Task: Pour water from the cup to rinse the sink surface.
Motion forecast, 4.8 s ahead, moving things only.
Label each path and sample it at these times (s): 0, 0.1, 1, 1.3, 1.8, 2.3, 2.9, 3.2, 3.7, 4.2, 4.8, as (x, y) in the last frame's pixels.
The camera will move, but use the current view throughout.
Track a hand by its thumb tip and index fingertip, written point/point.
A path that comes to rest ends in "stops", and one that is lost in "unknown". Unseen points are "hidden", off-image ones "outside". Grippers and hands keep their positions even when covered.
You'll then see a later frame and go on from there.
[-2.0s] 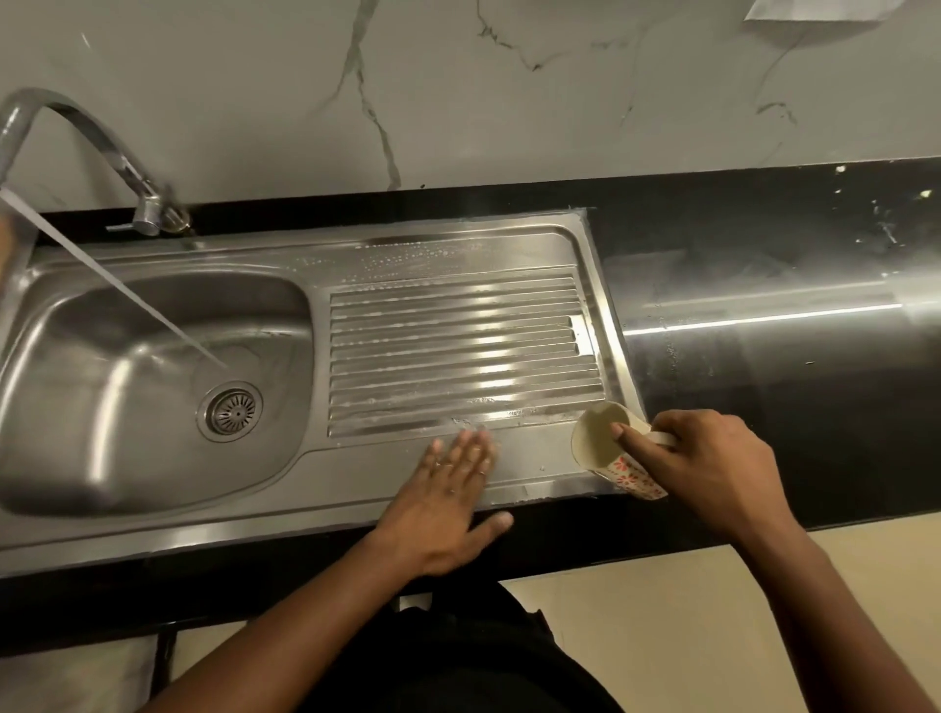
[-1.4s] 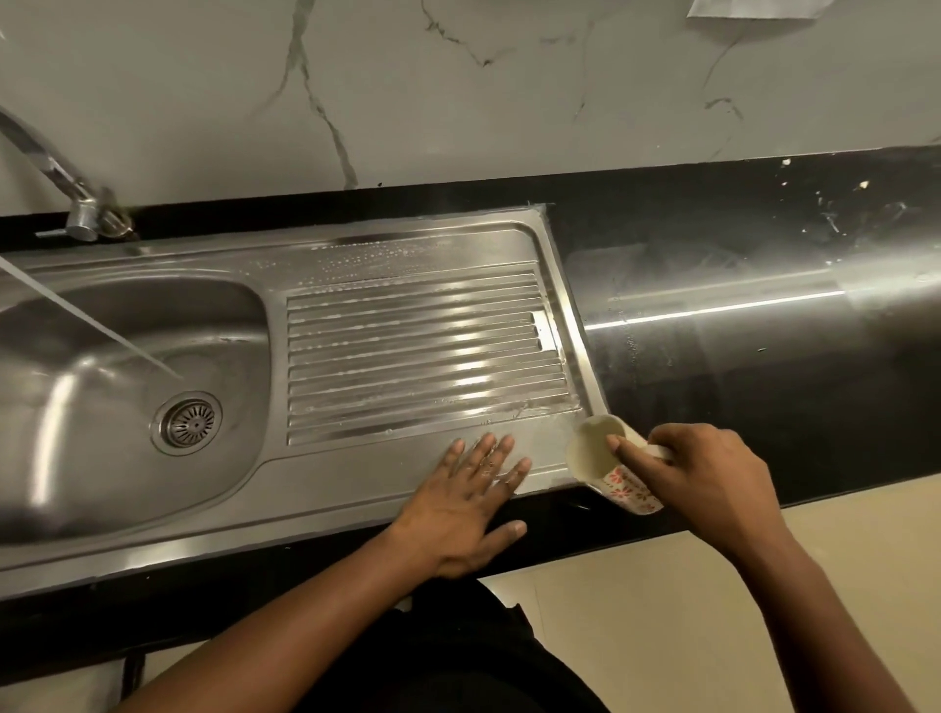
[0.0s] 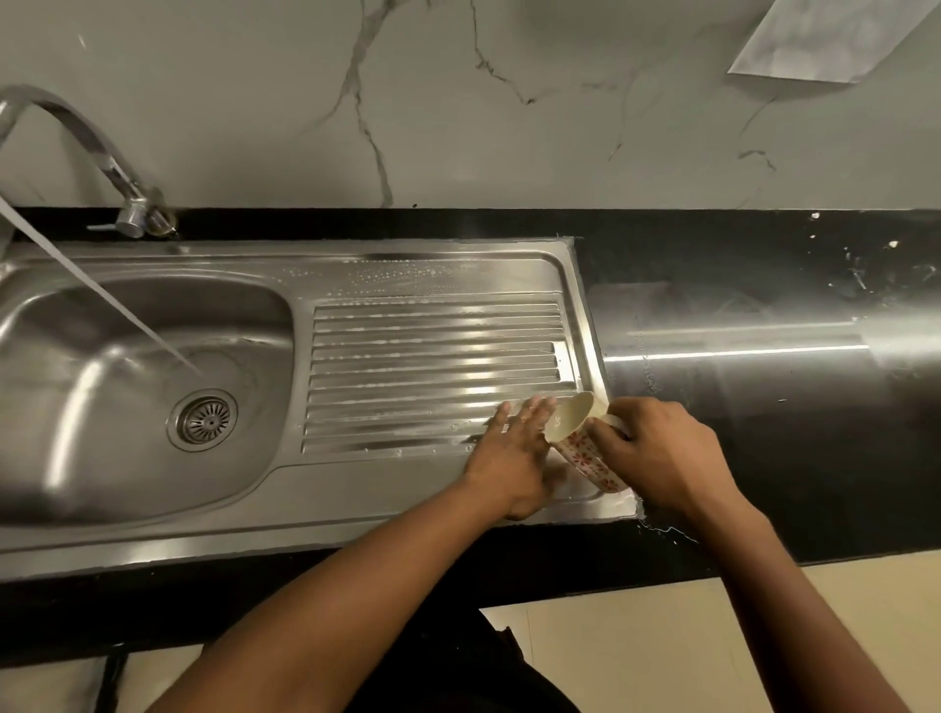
cream mug with red flowers: (587, 442) (599, 440) (609, 407) (558, 383) (535, 415) (481, 406) (530, 425) (526, 427) (421, 425) (113, 331) outside
left hand: (566, 464)/(556, 414) (537, 461)/(521, 406) (429, 434)/(401, 388) (505, 432)/(481, 383) (371, 435)/(334, 391) (480, 440)/(458, 390) (452, 418)/(411, 373) (444, 417)/(411, 373) (363, 472)/(358, 418) (109, 390)/(140, 376) outside
right hand: (591, 416)/(606, 437) (604, 411)/(609, 429) (611, 372)/(620, 398) (552, 363)/(575, 384) (533, 390)/(551, 415) (481, 384)/(506, 408) (532, 402)/(542, 426) (533, 405)/(543, 432) (437, 416)/(454, 447) (143, 330)/(140, 356) (13, 270)/(17, 290)

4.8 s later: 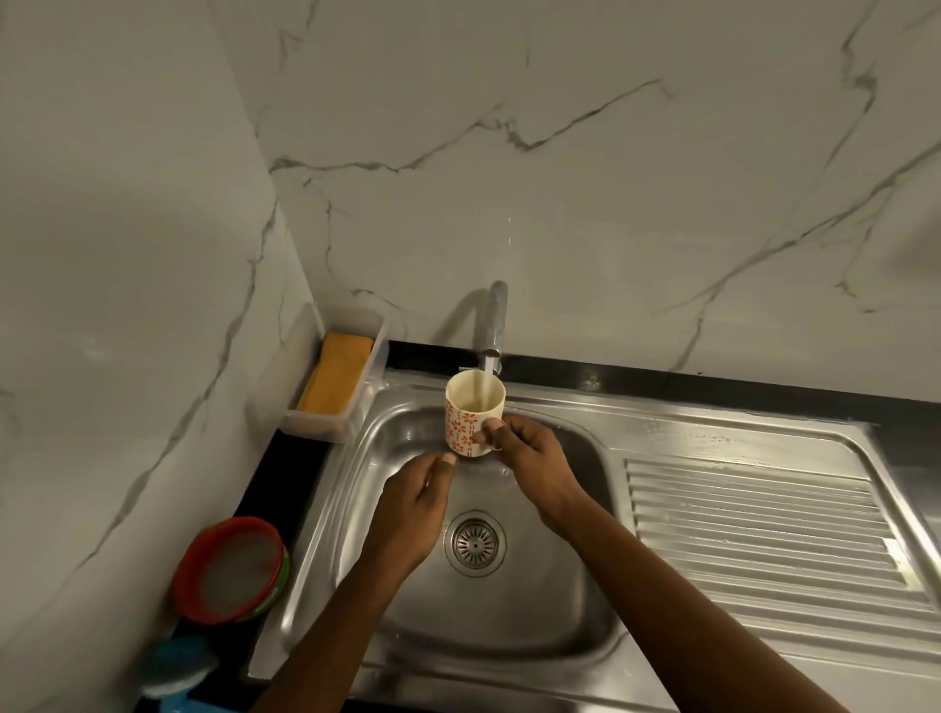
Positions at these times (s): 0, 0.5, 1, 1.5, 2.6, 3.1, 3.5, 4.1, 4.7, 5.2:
cream mug with red flowers: (475, 413) (474, 410) (471, 412) (475, 412) (486, 405) (487, 407) (487, 413) (633, 506) outside outside
left hand: (449, 451)/(460, 472) (455, 439)/(468, 457) (454, 442)/(465, 460) (446, 442)/(459, 456) (456, 443)/(465, 458) (458, 446)/(466, 463) (454, 451)/(465, 468) (541, 515)/(561, 505) (860, 637)/(861, 587) (904, 611)/(879, 579)
right hand: (493, 420)/(479, 433) (495, 418)/(479, 433) (492, 417)/(476, 433) (494, 420)/(480, 436) (509, 417)/(492, 432) (510, 416)/(493, 431) (512, 423)/(493, 438) (676, 533)/(648, 550) outside outside

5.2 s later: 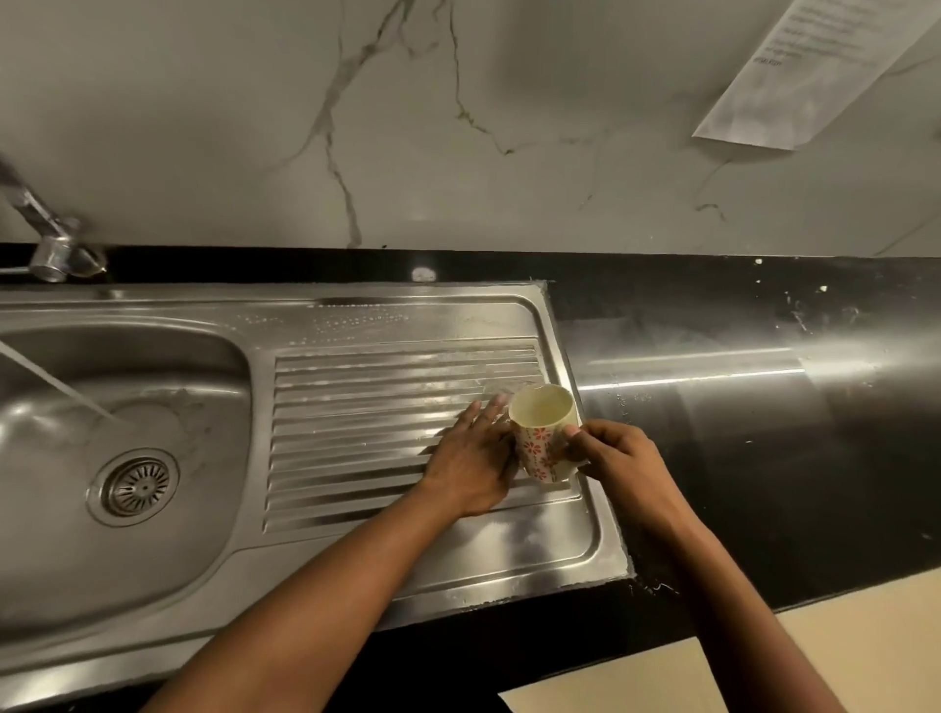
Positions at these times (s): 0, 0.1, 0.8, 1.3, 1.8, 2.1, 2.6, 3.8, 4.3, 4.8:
cream mug with red flowers: (545, 432) (548, 438) (561, 426) (583, 451) (581, 447) (568, 395) (549, 345) (526, 362) (529, 387) (468, 408)
left hand: (523, 454)/(522, 428) (521, 451)/(523, 407) (530, 436)/(539, 379) (553, 422)/(552, 370) (554, 402)/(547, 357) (524, 341)/(503, 304) (542, 385)/(536, 333) (440, 372)/(407, 337) (472, 403)/(453, 362) (400, 425)/(363, 388)
right hand: (571, 426)/(556, 446) (580, 434)/(563, 455) (590, 421)/(573, 443) (608, 435)/(594, 463) (612, 435)/(597, 465) (593, 384)/(580, 414) (562, 320)/(555, 344) (548, 336)/(541, 357) (539, 367)/(544, 395) (492, 390)/(492, 419)

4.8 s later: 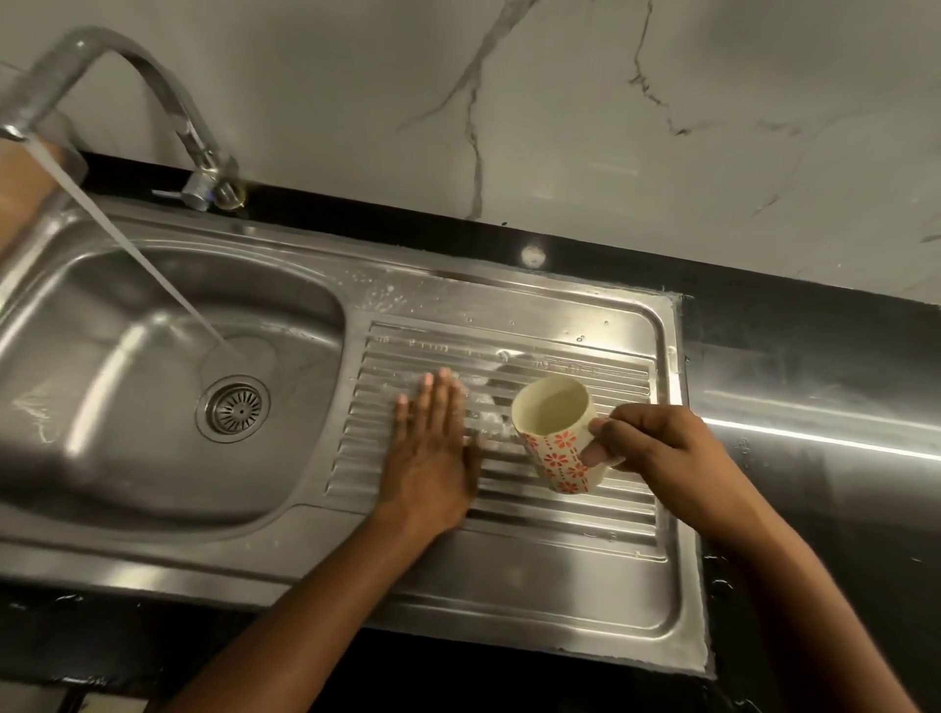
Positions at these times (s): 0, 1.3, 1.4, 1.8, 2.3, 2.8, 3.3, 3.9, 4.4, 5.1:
cream mug with red flowers: (560, 434) (659, 349) (650, 334) (569, 305) (685, 333) (574, 307) (666, 376) (771, 508) (702, 482) (690, 528)
left hand: (479, 426)/(449, 375) (608, 377)/(602, 331) (593, 358)/(583, 313) (441, 328)/(398, 293) (632, 372)/(621, 330) (439, 320)/(412, 283) (593, 382)/(579, 333) (681, 383)/(665, 339) (470, 329)/(439, 291) (604, 447)/(601, 394)
right hand: (594, 421)/(587, 455) (676, 327)/(676, 349) (660, 311)/(669, 334) (576, 286)/(590, 309) (694, 303)/(699, 329) (573, 284)/(587, 294) (696, 347)/(695, 391) (879, 512)/(809, 556) (753, 489)/(739, 527) (742, 538)/(721, 568)

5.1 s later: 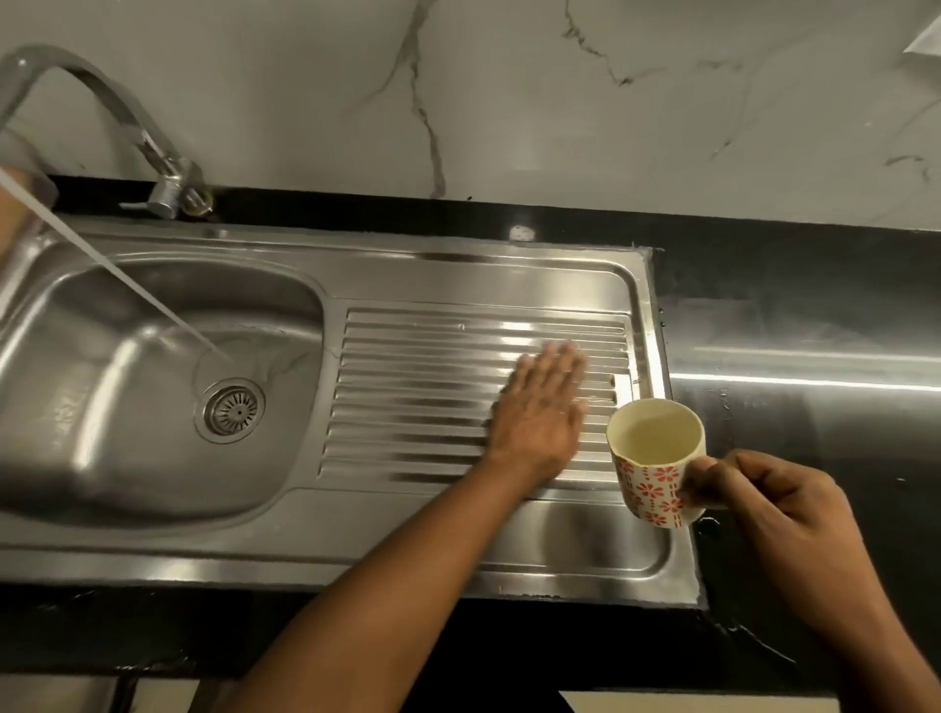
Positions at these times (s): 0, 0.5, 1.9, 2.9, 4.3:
cream mug with red flowers: (657, 462) (633, 502) (346, 385) (282, 273) (200, 250)
left hand: (584, 403)/(577, 352) (406, 402)/(378, 357) (267, 400)/(250, 352) (202, 357)/(207, 326) (139, 325)/(95, 251)
right hand: (706, 464)/(687, 495) (684, 516)/(664, 533) (365, 368)/(377, 396) (271, 240)/(292, 257) (181, 228)/(224, 234)

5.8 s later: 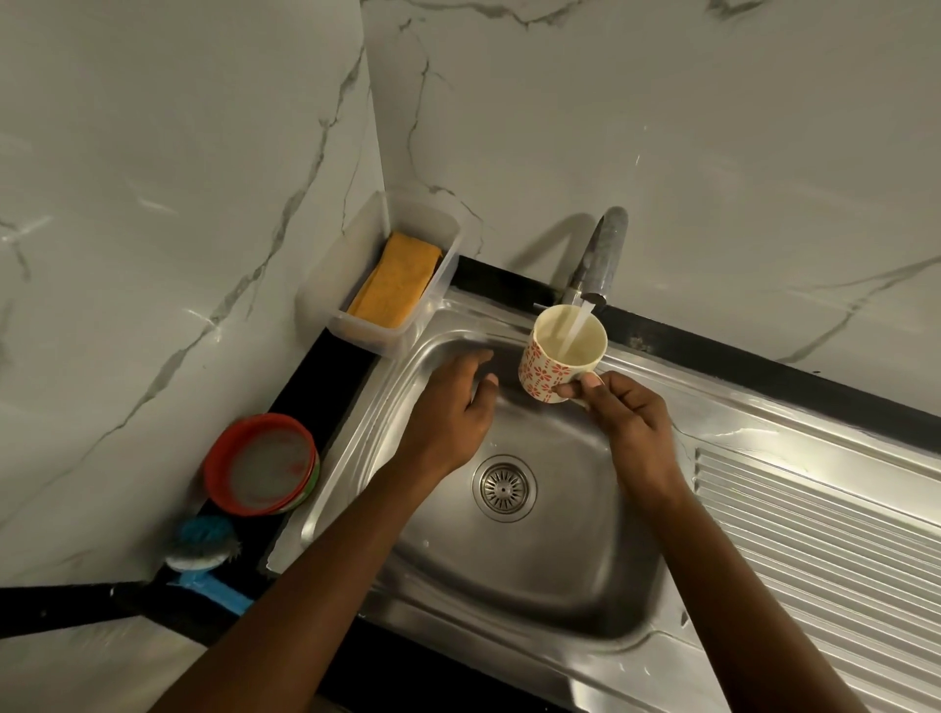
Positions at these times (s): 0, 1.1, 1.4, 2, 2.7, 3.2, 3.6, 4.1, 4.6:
cream mug with red flowers: (560, 353) (559, 344) (561, 349) (469, 419) (474, 389) (458, 418) (426, 413) (483, 459) (445, 514)
left hand: (493, 374)/(489, 350) (481, 386)/(477, 358) (473, 386)/(471, 358) (439, 404)/(436, 354) (480, 383)/(469, 324) (432, 442)/(424, 389) (408, 479)/(411, 414) (391, 522)/(399, 475) (380, 535)/(384, 505)
right hand: (592, 377)/(564, 384) (594, 369)/(565, 375) (595, 374)/(567, 381) (483, 409)/(474, 418) (483, 373)/(477, 392) (477, 402)/(473, 427) (435, 414)/(438, 422) (499, 445)/(495, 475) (458, 504)/(461, 517)

